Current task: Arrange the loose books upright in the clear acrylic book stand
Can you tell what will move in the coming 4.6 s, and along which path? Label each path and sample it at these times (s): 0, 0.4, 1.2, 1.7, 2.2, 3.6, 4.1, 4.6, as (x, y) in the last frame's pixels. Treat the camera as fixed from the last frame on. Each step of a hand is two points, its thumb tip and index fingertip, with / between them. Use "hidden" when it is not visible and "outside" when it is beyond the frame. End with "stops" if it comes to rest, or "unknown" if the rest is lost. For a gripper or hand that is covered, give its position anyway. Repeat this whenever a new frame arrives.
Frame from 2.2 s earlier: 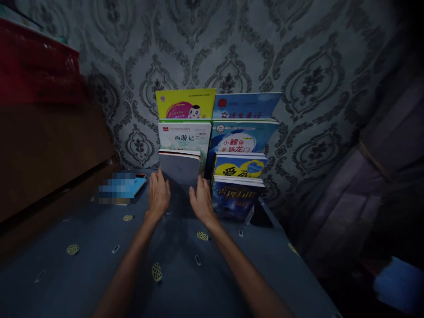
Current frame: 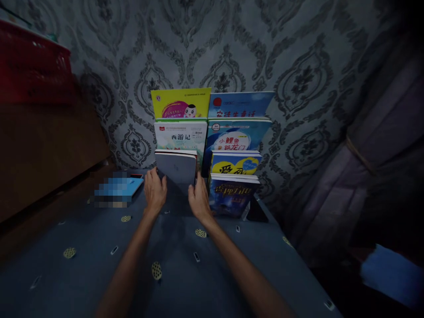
light blue paperback with a girl on the cover: (121, 187) (121, 187) (121, 187) (121, 187) (121, 187) (116, 217) (130, 245) (171, 286)
left hand: (162, 175)/(160, 167) (162, 178)/(159, 171) (160, 168)/(160, 167) (160, 169)/(160, 167) (158, 172)/(157, 165) (110, 241)/(118, 226) (132, 280)/(141, 260) outside/(209, 314)
right hand: (190, 185)/(195, 170) (195, 184)/(193, 172) (191, 188)/(194, 172) (191, 192)/(194, 173) (192, 194)/(195, 175) (187, 251)/(176, 238) (183, 257)/(171, 245) (186, 290)/(175, 277)

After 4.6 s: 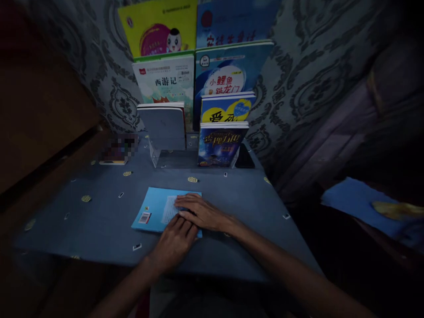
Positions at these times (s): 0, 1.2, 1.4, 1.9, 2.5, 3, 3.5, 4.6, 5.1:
light blue paperback with a girl on the cover: (168, 211) (173, 214) (173, 214) (181, 203) (204, 193) (203, 204) (201, 203) (205, 204) (205, 203)
left hand: (196, 233)/(197, 225) (176, 248)/(179, 211) (177, 240)/(181, 213) (171, 207)/(171, 212) (183, 172)/(183, 179) (181, 188)/(181, 183) (191, 183)/(192, 180) (215, 234)/(231, 231) (207, 202)/(211, 196)

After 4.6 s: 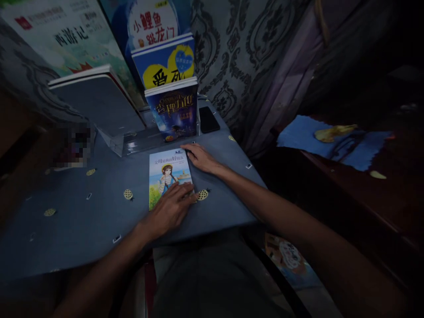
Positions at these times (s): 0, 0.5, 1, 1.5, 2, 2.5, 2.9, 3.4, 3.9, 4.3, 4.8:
left hand: (187, 203)/(201, 195) (177, 176)/(180, 169) (187, 163)/(175, 161) (189, 163)/(178, 159) (187, 158)/(181, 156) (186, 157)/(180, 158) (188, 159)/(180, 158) (170, 156)/(165, 158) (153, 156)/(152, 149) (151, 149)/(150, 151) (149, 147)/(155, 153)
right hand: (188, 154)/(178, 147) (191, 153)/(178, 146) (191, 153)/(180, 144) (191, 153)/(180, 143) (192, 152)/(181, 143) (191, 153)/(181, 141) (191, 154)/(180, 142) (188, 154)/(178, 153) (184, 155)/(177, 153) (181, 153)/(182, 141) (176, 152)/(174, 152)

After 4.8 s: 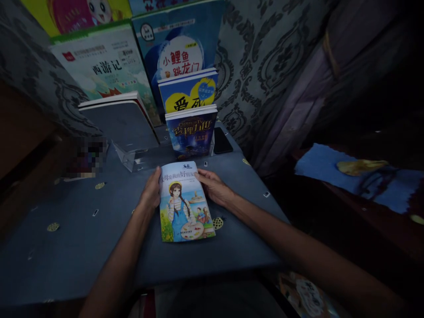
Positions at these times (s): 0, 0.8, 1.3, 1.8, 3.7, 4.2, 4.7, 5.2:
left hand: (161, 166)/(166, 171) (195, 184)/(188, 186) (192, 184)/(187, 190) (188, 184)/(189, 189) unknown
right hand: (191, 175)/(187, 173) (196, 172)/(192, 169) (191, 186)/(186, 168) (191, 184)/(186, 167) (194, 181)/(190, 172) stops

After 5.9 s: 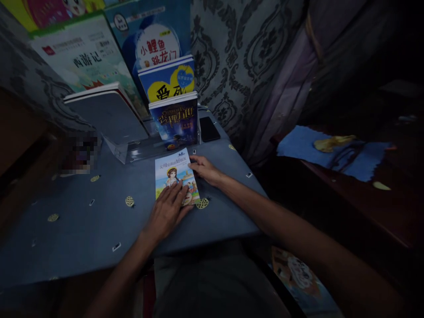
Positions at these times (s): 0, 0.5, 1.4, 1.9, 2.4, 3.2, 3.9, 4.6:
light blue paperback with a girl on the cover: (176, 179) (175, 178) (170, 182) (184, 177) stops
left hand: (190, 205)/(189, 186) (189, 204)/(188, 187) (177, 210)/(180, 193) (172, 199)/(176, 189) (168, 173)/(168, 162) (168, 170)/(168, 161) (179, 191)/(177, 175) (177, 196)/(180, 181)
right hand: (184, 166)/(180, 160) (186, 165)/(180, 159) (184, 173)/(182, 158) (193, 162)/(189, 152) (172, 172)/(159, 161) (187, 171)/(187, 157) (192, 194)/(189, 176) (189, 204)/(187, 182)

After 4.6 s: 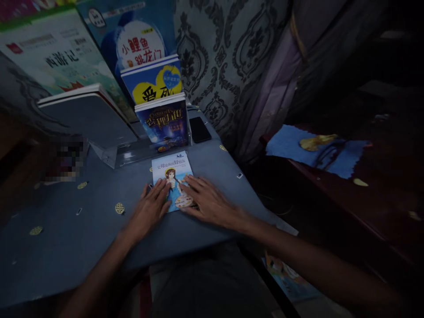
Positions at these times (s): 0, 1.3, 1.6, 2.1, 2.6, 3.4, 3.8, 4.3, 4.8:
light blue paperback with a girl on the cover: (174, 181) (158, 186) stops
left hand: (169, 201)/(171, 185) (183, 174)/(178, 173) (183, 172)/(178, 171) (181, 173)/(177, 168) (181, 174)/(178, 168) (182, 177)/(184, 166) (182, 176)/(187, 165) (168, 199)/(174, 192) (155, 228)/(163, 219)
right hand: (181, 209)/(178, 185) (193, 163)/(185, 161) (192, 157)/(186, 150) (192, 157)/(187, 149) (191, 160)/(185, 152) (192, 162)/(184, 155) (191, 162)/(185, 154) (189, 167)/(181, 162) (178, 187)/(170, 183)

